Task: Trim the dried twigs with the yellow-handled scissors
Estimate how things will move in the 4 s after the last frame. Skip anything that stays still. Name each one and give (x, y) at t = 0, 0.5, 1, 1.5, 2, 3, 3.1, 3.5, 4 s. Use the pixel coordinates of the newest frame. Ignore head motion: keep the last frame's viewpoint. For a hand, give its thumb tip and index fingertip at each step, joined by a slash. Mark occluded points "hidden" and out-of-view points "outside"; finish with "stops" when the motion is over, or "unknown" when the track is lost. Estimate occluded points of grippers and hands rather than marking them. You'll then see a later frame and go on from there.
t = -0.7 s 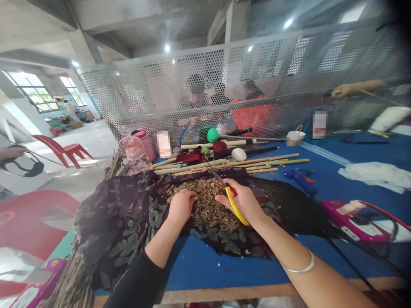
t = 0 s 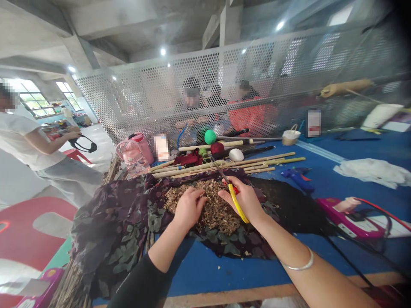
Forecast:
left hand: (204, 197)/(206, 191) (194, 195)/(197, 191) (183, 188)/(182, 189) (179, 190)/(184, 185) (188, 191)/(185, 189) (179, 195)/(182, 190) (178, 195)/(181, 189) (190, 188)/(192, 185) (189, 198)/(192, 196)

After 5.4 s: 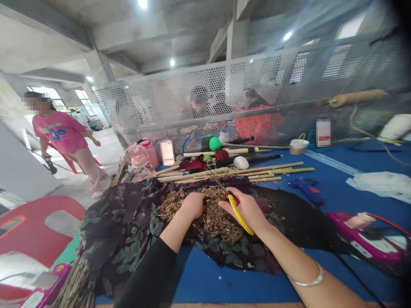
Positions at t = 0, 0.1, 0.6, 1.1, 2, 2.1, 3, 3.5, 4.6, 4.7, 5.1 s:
left hand: (206, 207)/(207, 201) (204, 206)/(206, 205) (195, 200)/(198, 197) (192, 193)/(193, 194) (196, 199)/(193, 196) (195, 198)/(193, 197) (194, 196)/(195, 196) (193, 197)/(192, 191) (188, 194)/(189, 194) unknown
right hand: (222, 202)/(225, 191) (221, 203)/(224, 192) (220, 202)/(224, 192) (220, 204)/(222, 194) (220, 204)/(222, 194) (220, 205)/(221, 195) stops

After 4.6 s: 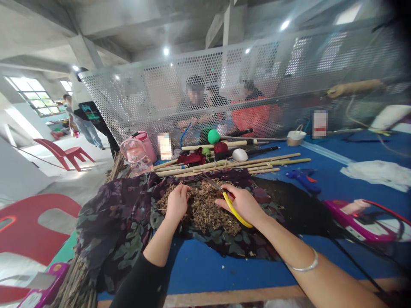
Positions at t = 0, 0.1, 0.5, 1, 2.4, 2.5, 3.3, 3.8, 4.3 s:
yellow-handled scissors: (225, 195) (225, 195) (225, 194) (224, 195) (218, 202) stops
small handful of dried twigs: (188, 192) (188, 192) (190, 191) (193, 192) (200, 196) stops
right hand: (219, 200)/(220, 189) (219, 200)/(220, 189) (219, 199)/(221, 189) (218, 200)/(220, 190) (212, 213)/(213, 191) (211, 214)/(212, 191) (210, 214)/(212, 192) (211, 212)/(214, 194) (209, 218)/(214, 191)

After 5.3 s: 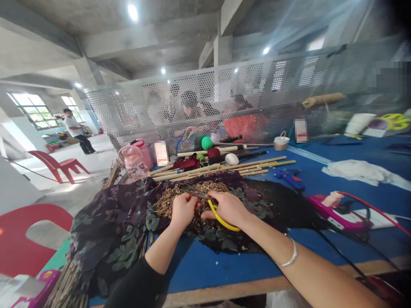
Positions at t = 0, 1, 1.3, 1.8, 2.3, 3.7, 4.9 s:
small handful of dried twigs: (195, 198) (192, 194) (190, 194) (191, 194) (193, 197) (186, 198) hidden
left hand: (197, 196)/(199, 200) (194, 194)/(193, 190) (193, 191)/(189, 191) (199, 193)/(189, 191) (201, 196)/(191, 193) (187, 193)/(188, 185) unknown
right hand: (203, 214)/(208, 197) (207, 202)/(211, 188) (205, 209)/(209, 191) (205, 212)/(207, 192) (205, 214)/(210, 200) (208, 203)/(211, 190) (207, 203)/(211, 191)

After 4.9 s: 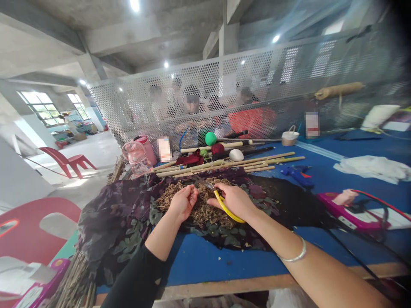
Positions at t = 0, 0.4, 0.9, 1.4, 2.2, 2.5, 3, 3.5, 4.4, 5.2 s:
right hand: (211, 199)/(214, 187) (211, 199)/(214, 187) (211, 199)/(214, 187) (210, 199)/(214, 188) (210, 201)/(213, 186) (209, 205)/(212, 185) (207, 210)/(209, 188) (206, 207)/(210, 190) (209, 202)/(212, 189) (209, 202)/(213, 189)

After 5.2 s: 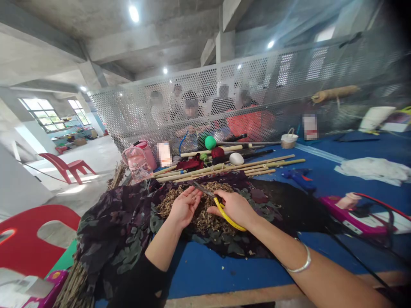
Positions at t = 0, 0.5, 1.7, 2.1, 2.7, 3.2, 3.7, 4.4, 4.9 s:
small handful of dried twigs: (191, 197) (192, 194) (197, 194) (197, 196) (200, 197) stops
left hand: (197, 202)/(194, 186) (193, 193)/(192, 187) (197, 193)/(198, 191) (199, 190)/(199, 196) (203, 192)/(200, 197) (205, 194)/(202, 201) (203, 194)/(201, 202) (202, 197)/(203, 204) (201, 197)/(201, 200)
right hand: (210, 208)/(214, 195) (211, 207)/(214, 194) (210, 206)/(214, 194) (209, 209)/(212, 194) (208, 210)/(212, 195) (207, 215)/(209, 194) (206, 215)/(208, 199) (205, 216)/(210, 197) (207, 211)/(212, 197)

